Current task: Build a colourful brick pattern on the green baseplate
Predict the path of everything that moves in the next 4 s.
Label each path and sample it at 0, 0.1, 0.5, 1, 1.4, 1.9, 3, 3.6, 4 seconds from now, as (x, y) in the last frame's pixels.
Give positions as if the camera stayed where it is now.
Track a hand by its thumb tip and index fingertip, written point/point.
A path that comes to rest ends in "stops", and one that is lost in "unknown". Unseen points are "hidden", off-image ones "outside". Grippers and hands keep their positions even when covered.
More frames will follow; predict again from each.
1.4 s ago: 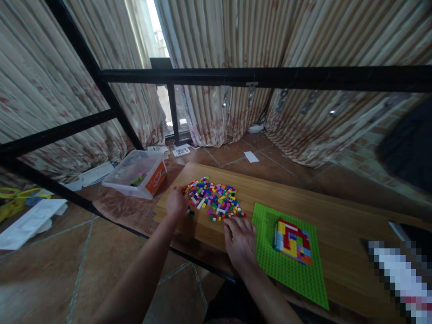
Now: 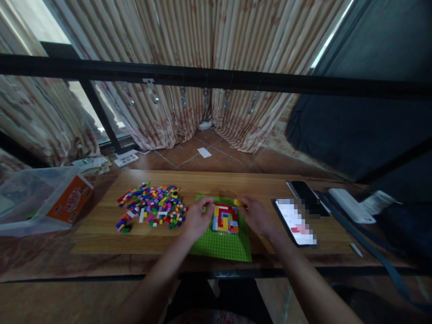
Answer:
long white brick: (142, 215) (142, 215) (142, 215) (142, 215) (142, 215) (142, 215) (142, 219) (140, 214) (214, 251)
left hand: (213, 205)/(216, 203) (219, 202)/(223, 200) (228, 204)/(232, 207) (228, 204)/(230, 210) (227, 206)/(231, 209) (213, 201)/(218, 199) (138, 233)/(140, 226) (136, 226)/(140, 226) (212, 269)/(212, 266)
right hand: (240, 206)/(235, 203) (238, 208)/(231, 206) (237, 211)/(228, 207) (234, 206)/(232, 207) (233, 207)/(231, 207) (245, 210)/(240, 208) (229, 232)/(235, 216) (232, 231)/(237, 217) (216, 256)/(206, 257)

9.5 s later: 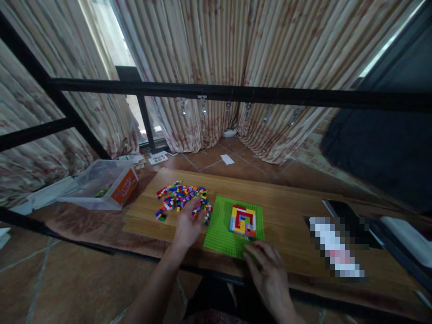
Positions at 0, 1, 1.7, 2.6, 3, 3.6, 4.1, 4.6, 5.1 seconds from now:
blue rectangular brick: hidden hidden (238, 237) (247, 228) (252, 214) stops
small yellow brick: hidden hidden (243, 236) (277, 243) (273, 234) (272, 234) (272, 234) (273, 234) (262, 228)
left hand: (202, 211)/(201, 199) (176, 191)/(177, 190) (238, 239)/(237, 236) (249, 228)/(250, 221) (251, 213)/(256, 213) (250, 212)/(251, 216) (251, 217)/(251, 220) (251, 218)/(255, 216) (235, 245)/(240, 231)
right hand: (249, 256)/(246, 248) (252, 247)/(251, 243) (244, 242)/(241, 237) (279, 246)/(276, 248) (276, 236)/(275, 239) (275, 237)/(274, 239) (275, 237)/(274, 239) (277, 237)/(275, 238) (261, 228)/(256, 228)

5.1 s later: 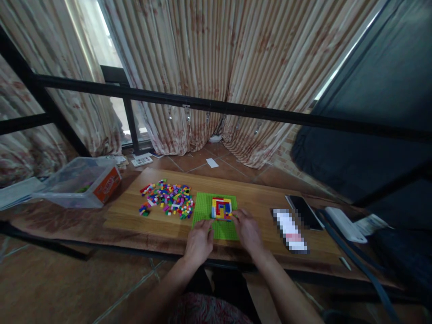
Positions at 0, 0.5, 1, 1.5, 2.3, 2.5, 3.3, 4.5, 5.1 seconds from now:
small yellow brick: (235, 218) (227, 214) hidden hidden (228, 215) stops
left hand: (212, 232)/(216, 221) (228, 232)/(225, 213) (228, 231)/(226, 213) (228, 230)/(226, 213) (183, 229)/(185, 220) (163, 218)/(166, 212) (170, 210)/(175, 204) (160, 196)/(163, 195) (191, 205)/(192, 204)
right hand: (233, 217)/(230, 218) (233, 214)/(228, 217) (229, 210)/(231, 212) (228, 211)/(230, 211) (242, 217)/(240, 219) (237, 220)/(238, 220) (234, 222)/(235, 220) stops

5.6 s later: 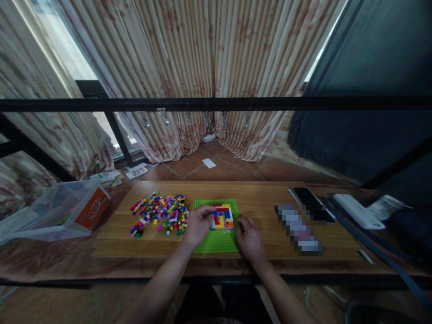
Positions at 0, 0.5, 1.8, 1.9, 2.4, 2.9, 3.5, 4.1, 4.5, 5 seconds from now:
small white brick: hidden hidden hidden hidden (158, 229) (156, 244) (141, 246) (168, 242) (174, 242) (220, 213)
long red brick: hidden hidden hidden (136, 207) (136, 207) (136, 207) (136, 207) (135, 208) (137, 210) (145, 210)
left hand: (213, 215)/(217, 211) (172, 232)/(178, 227) (169, 224)/(172, 222) (168, 223)/(172, 223) (163, 234)/(162, 233) (158, 247)/(162, 246) (144, 244)/(145, 241) (130, 215)/(133, 210) (133, 211)/(136, 212) (145, 213)/(146, 209)
right hand: (240, 226)/(235, 223) (239, 227)/(236, 224) (238, 227)/(236, 224) (238, 226)/(236, 224) (202, 228)/(202, 225) (162, 240)/(162, 246) (167, 225)/(164, 223) (171, 244)/(169, 246) (180, 243)/(176, 244) (223, 213)/(222, 214)

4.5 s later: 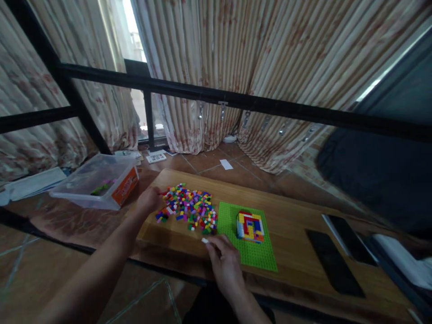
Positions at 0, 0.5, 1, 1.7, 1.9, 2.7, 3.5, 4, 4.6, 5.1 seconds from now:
small white brick: (205, 240) (254, 221) (252, 219) (252, 219) (252, 219) (253, 217) hidden hidden (256, 223) (256, 223)
long red brick: (162, 195) (173, 198) (198, 225) (202, 230) (205, 227) hidden hidden hidden (240, 250) (256, 245)
left hand: (161, 196)/(162, 198) (176, 201)/(175, 197) (200, 228)/(199, 225) (205, 235)/(202, 230) (209, 231)/(206, 227) (246, 218)/(248, 217) (246, 215)/(246, 216) (244, 213)/(244, 217) (247, 250)/(245, 238) (259, 251)/(259, 246)
right hand: (211, 243)/(205, 242) (257, 223)/(253, 222) (254, 219)/(249, 222) (253, 217)/(251, 217) (255, 217)/(252, 217) (256, 217)/(253, 217) (254, 218)/(252, 212) (259, 217)/(258, 213) (252, 265)/(246, 256) (260, 258)/(255, 250)

